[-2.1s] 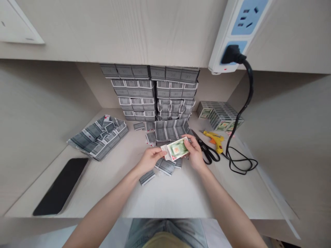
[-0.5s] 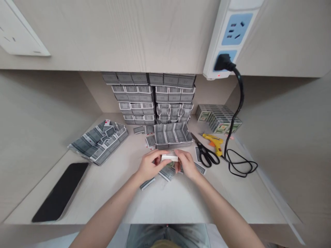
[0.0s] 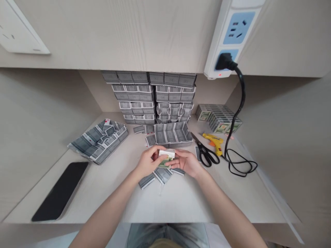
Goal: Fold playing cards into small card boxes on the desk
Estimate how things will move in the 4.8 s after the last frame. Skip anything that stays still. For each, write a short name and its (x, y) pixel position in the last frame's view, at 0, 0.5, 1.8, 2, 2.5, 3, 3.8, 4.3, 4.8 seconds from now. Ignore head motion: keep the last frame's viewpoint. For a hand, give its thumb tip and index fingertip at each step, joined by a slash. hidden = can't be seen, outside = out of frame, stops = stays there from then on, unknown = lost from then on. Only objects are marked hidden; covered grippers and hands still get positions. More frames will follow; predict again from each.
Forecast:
left hand: (166, 156)/(165, 150) (167, 162)/(169, 154) (164, 154)/(158, 156) (165, 156)/(155, 156) (165, 159)/(153, 160) stops
right hand: (174, 151)/(169, 152) (175, 155)/(170, 152) (175, 154)/(171, 152) (174, 155)/(170, 153) (174, 158)/(169, 155) (173, 159)/(170, 156) (174, 162)/(170, 157) (173, 161)/(170, 157) (171, 160)/(166, 156)

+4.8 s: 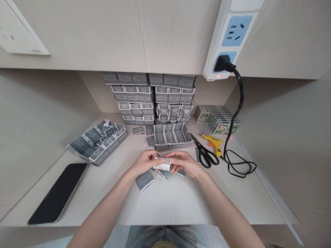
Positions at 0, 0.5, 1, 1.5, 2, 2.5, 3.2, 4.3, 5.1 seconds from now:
green playing card pack box: (162, 164) (164, 164) (165, 164) (167, 154) (170, 148) (168, 150) (167, 155) (162, 158) (155, 152)
left hand: (163, 162)/(152, 162) (163, 162)/(152, 163) (164, 164)/(152, 164) (161, 161)/(153, 160) (162, 157)/(162, 145) (158, 158)/(161, 146) (160, 155)/(161, 149) (160, 152)/(162, 144) (154, 148)/(151, 141)
right hand: (170, 162)/(166, 157) (172, 162)/(167, 157) (172, 162)/(168, 158) (173, 160)/(173, 160) (173, 158)/(170, 157) (171, 158)/(168, 158) (176, 156)/(174, 152) (170, 168)/(167, 151) (164, 160)/(166, 162)

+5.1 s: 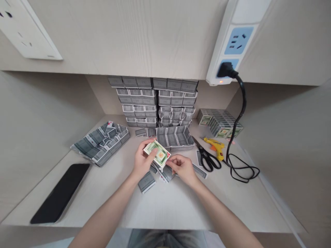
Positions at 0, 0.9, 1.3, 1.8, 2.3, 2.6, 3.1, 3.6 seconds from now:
green playing card pack box: (157, 154) (162, 152) (156, 148) (157, 151) (162, 155) (156, 151) (155, 150) (140, 140)
deck of playing cards: hidden hidden (166, 163) (168, 168) (170, 172) (168, 168) (170, 168) (170, 160)
red and white advertising card: hidden hidden hidden hidden (171, 174) (169, 169) (171, 168) (174, 161)
left hand: (157, 150)/(154, 142) (160, 155)/(163, 145) (153, 151)/(157, 143) (155, 156)/(159, 143) (162, 163)/(164, 147) (152, 155)/(156, 143) (154, 155)/(159, 145) (132, 138)/(141, 132)
right hand: (166, 163)/(168, 164) (169, 162)/(164, 160) (167, 165)/(161, 160) (168, 162)/(162, 162) (169, 161)/(163, 163) (167, 162)/(162, 164) (168, 163)/(163, 163) (172, 155)/(165, 160)

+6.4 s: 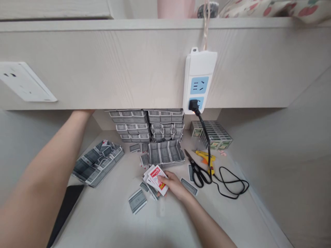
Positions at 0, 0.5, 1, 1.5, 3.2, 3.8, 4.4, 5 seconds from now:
green playing card pack box: hidden hidden hidden (113, 124) (173, 165) (171, 166) (145, 158) (144, 159)
deck of playing cards: (155, 179) (157, 181) (158, 202) (154, 202) (151, 202) stops
red and white advertising card: (159, 180) (160, 182) (158, 187) hidden (168, 189) stops
grey lidded box made of cards: hidden hidden hidden hidden hidden (117, 123) (142, 154) (149, 157)
left hand: (102, 88)/(103, 92) (103, 105)/(100, 100) (109, 113)/(94, 105) (120, 135)/(108, 125) (131, 107)/(128, 99) (124, 137)/(118, 132) (130, 183)/(139, 185) (136, 185)/(144, 188)
right hand: (159, 177)/(157, 179) (159, 179)/(159, 178) (161, 180)/(162, 175) (145, 200)/(144, 183) (175, 165)/(178, 164) (174, 165)/(176, 164) (155, 166)/(152, 156) (145, 165)/(137, 153)

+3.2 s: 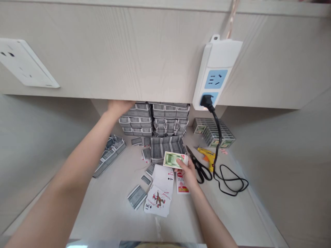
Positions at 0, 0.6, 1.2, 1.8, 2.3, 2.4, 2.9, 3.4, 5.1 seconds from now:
green playing card pack box: (175, 161) (174, 161) (151, 152) (149, 153) (118, 114) (119, 111) (119, 119) hidden hidden
grey lidded box made of cards: hidden (121, 114) (146, 148) (152, 151) (120, 118) (120, 117) (114, 121) (120, 105) (90, 140)
left hand: (137, 99)/(133, 91) (128, 130)/(121, 124) (133, 175)/(142, 178) (139, 178)/(148, 182) (122, 141)/(123, 137) (123, 137)/(121, 132) (121, 144)/(120, 144) (128, 112)/(119, 102) (80, 152)/(71, 139)
right hand: (178, 160)/(180, 159) (177, 161)/(178, 160) (161, 160)/(158, 150) (150, 159)/(142, 147) (173, 175)/(168, 172) (174, 181)/(170, 179) stops

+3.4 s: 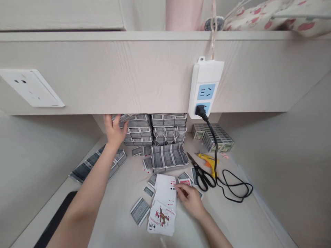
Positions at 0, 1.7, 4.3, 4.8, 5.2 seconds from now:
grey lidded box made of cards: (121, 118) (93, 154) (107, 136) stops
left hand: (129, 124)/(120, 115) (83, 166)/(74, 154) (98, 133)/(100, 141) (119, 150)/(119, 145) (172, 241)/(173, 202)

